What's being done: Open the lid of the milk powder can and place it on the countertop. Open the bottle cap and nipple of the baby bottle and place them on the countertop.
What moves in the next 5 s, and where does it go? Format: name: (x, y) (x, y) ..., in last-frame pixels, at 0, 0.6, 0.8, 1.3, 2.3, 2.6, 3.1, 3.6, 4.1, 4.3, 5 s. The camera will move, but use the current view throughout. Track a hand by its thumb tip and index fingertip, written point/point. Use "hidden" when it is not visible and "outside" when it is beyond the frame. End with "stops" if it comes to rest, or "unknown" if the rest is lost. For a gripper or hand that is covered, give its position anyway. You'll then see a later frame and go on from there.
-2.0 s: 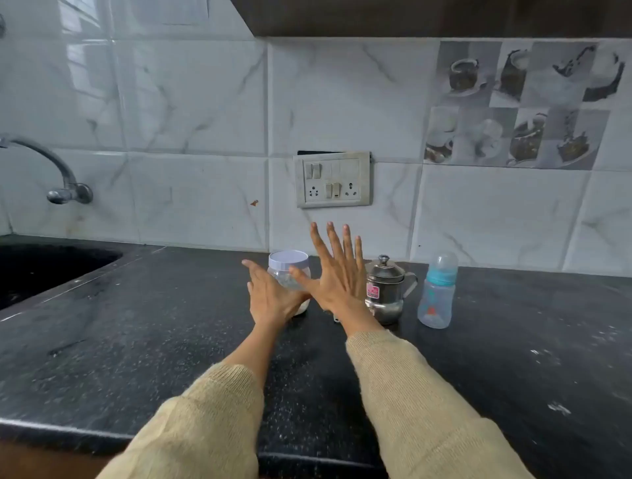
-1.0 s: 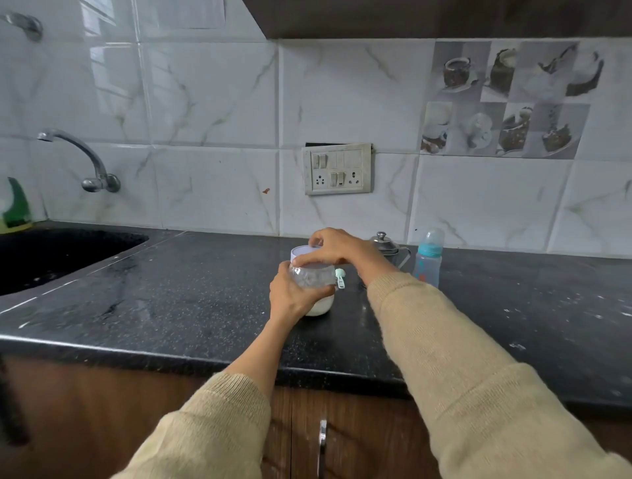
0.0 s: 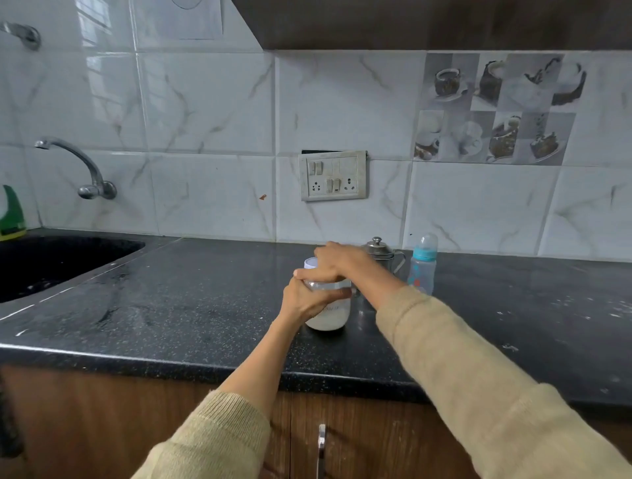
clear milk powder jar: (328, 301) (331, 300) (330, 299) (331, 299) (327, 297) (324, 296) (296, 279) (288, 263) stops
lavender jar lid: (320, 266) (328, 263) (330, 268) (331, 268) (325, 263) (324, 259) (320, 258) (293, 303) (289, 312) stops
left hand: (351, 292)/(330, 278) (349, 293)/(336, 277) (350, 293)/(337, 270) (350, 294)/(333, 270) (344, 294)/(333, 269) (345, 293)/(316, 274) (317, 276)/(291, 269) (302, 263)/(280, 253) (300, 263)/(277, 254) (300, 263)/(259, 248) (347, 289)/(291, 260)
right hand: (297, 269)/(320, 264) (303, 272)/(302, 270) (310, 268)/(327, 262) (308, 270)/(325, 260) (309, 272)/(314, 256) (320, 275)/(302, 250) (315, 273)/(314, 246) (302, 312)/(313, 299) (297, 328)/(304, 314) (296, 325)/(294, 307) (370, 296)/(375, 284)

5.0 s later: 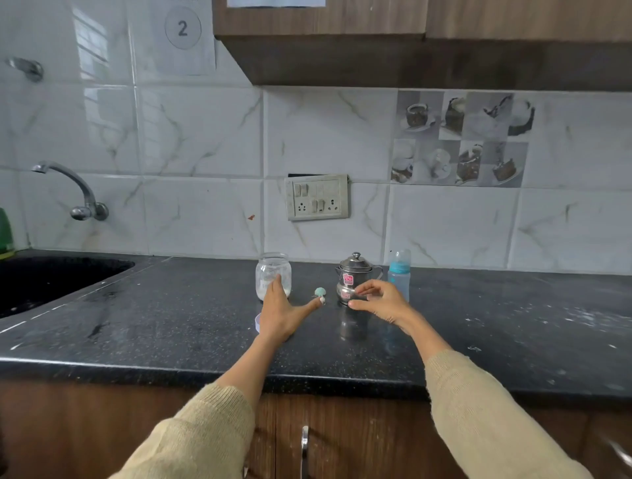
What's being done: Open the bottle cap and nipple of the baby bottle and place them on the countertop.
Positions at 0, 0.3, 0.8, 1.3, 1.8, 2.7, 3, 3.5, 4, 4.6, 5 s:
translucent printed baby bottle: (399, 284) (399, 284) (399, 284) (399, 284) (397, 288) (344, 320) (340, 320) stops
clear baby bottle cap: (400, 257) (400, 257) (400, 257) (400, 257) (400, 258) (346, 275) (342, 275) (340, 271) (341, 272) (343, 274) (361, 258)
bottle nipple with teal ring: (399, 268) (399, 268) (399, 268) (399, 268) (398, 270) (345, 290) (341, 290) stops
left hand: (326, 298)/(277, 274) (344, 308)/(297, 280) (347, 301)/(303, 275) (354, 289)/(315, 268) (354, 295)/(318, 277) (365, 305)/(334, 288) (357, 304)/(340, 297) (353, 295)/(342, 291) stops
right hand: (348, 305)/(353, 294) (372, 304)/(377, 296) (379, 294)/(386, 286) (389, 285)/(413, 277) (384, 287)/(403, 280) (331, 322)/(345, 304) (366, 306)/(363, 289) (326, 277)/(342, 268) (323, 274)/(327, 265) (330, 283)/(332, 276) (360, 272)/(342, 257)

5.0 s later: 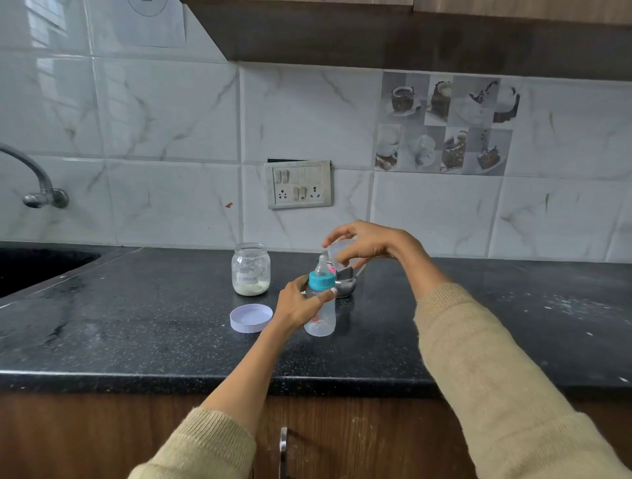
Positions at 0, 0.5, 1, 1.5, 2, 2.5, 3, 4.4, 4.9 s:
clear baby bottle cap: (343, 249) (408, 311) (406, 312) (403, 305) stops
bottle nipple with teal ring: (322, 278) (321, 278) (321, 277) (321, 278) (321, 280) (320, 278) (320, 279) (395, 327) (397, 325)
left hand: (333, 288)/(321, 281) (333, 289)/(321, 282) (334, 291)/(321, 282) (338, 293)/(322, 284) (333, 297)/(322, 290) (333, 297)/(322, 286) (333, 298)/(321, 285) stops
right hand: (342, 264)/(323, 248) (395, 319)/(425, 308) (393, 320)/(420, 307) (327, 252)/(345, 244) (308, 287)/(310, 276) (293, 270)/(303, 261) (298, 277)/(314, 267) (392, 344)/(389, 313) (395, 340)/(397, 307)

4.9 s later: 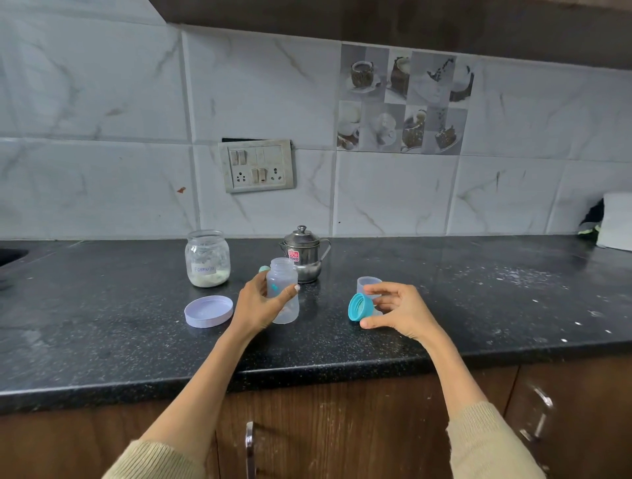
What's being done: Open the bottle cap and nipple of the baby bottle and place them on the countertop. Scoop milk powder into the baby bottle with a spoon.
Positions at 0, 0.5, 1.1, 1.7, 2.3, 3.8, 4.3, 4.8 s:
clear milk powder jar: (207, 259) (207, 259) (207, 259) (207, 259) (207, 257) (207, 249) (212, 246) (213, 247)
small mint green spoon: hidden hidden (260, 271) (266, 279) (252, 271) (201, 244) (209, 240) (221, 230)
left hand: (300, 287)/(288, 278) (282, 269)/(250, 257) (210, 260)/(172, 252) (219, 265)/(176, 252) (224, 268)/(196, 254) (229, 266)/(197, 235) (230, 268)/(198, 240) (230, 264)/(197, 241)
right hand: (361, 322)/(362, 288) (332, 277)/(332, 251) (257, 245)/(259, 244) (259, 280)/(259, 280) (267, 283)/(260, 276) (212, 236)/(200, 243) (216, 237)/(218, 230) (238, 227)/(242, 225)

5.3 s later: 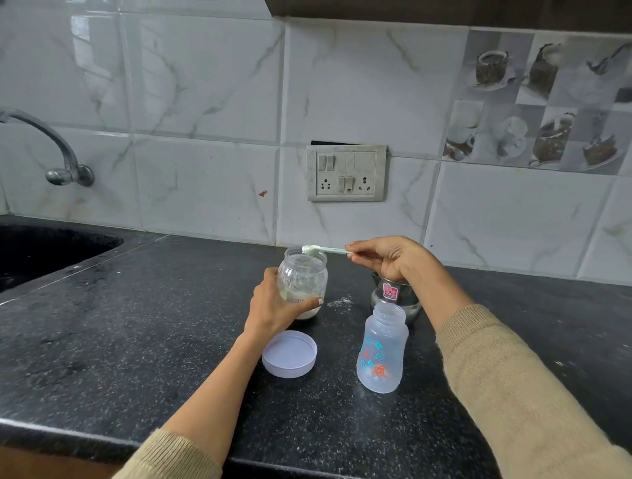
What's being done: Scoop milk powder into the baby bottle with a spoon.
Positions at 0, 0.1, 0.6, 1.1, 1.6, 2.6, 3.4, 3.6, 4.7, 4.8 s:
small mint green spoon: (324, 250) (328, 247) (396, 268) (414, 296) (411, 306) (399, 315) (413, 295) (411, 269) (335, 299) (336, 299)
left hand: (321, 299)/(284, 272) (320, 300)/(284, 274) (319, 275)/(258, 249) (415, 353)/(376, 329) (405, 353)/(381, 333) (402, 350)/(381, 332) (405, 351)/(377, 330) (412, 350)/(364, 318) (398, 367)/(375, 319) (395, 362)/(374, 317)
right hand: (346, 251)/(348, 251) (350, 249)/(353, 247) (429, 270)/(429, 269) (451, 300)/(452, 299) (445, 307)/(445, 295) (442, 314)/(418, 307) (447, 291)/(449, 279) (443, 268)/(449, 258) (355, 314)/(347, 313) (356, 313)/(348, 314)

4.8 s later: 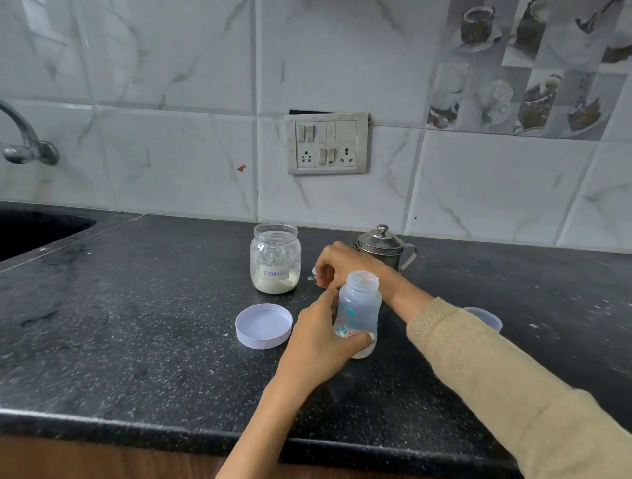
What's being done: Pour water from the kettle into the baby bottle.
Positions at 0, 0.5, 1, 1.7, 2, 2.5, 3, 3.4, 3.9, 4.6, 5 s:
small steel kettle: (381, 255) (381, 255) (381, 255) (381, 263) (383, 263) (391, 276) (410, 264) (418, 269) (415, 278) (421, 273) (424, 270)
left hand: (370, 330)/(351, 287) (379, 331)/(357, 306) (385, 333)/(362, 301) (382, 331)/(366, 301) (383, 331)/(365, 299) (380, 332)/(364, 303) (380, 332)/(364, 308) (376, 330)/(357, 313) (373, 331)/(357, 311) stops
right hand: (335, 284)/(328, 286) (383, 212)/(386, 205) (416, 231)/(407, 250) (399, 226)/(392, 240) (395, 236)/(390, 242) (400, 247)/(401, 249) (417, 232)/(422, 237) (426, 238)/(430, 240) (420, 238)/(425, 238) (422, 217)/(428, 218) (417, 210)/(428, 212)

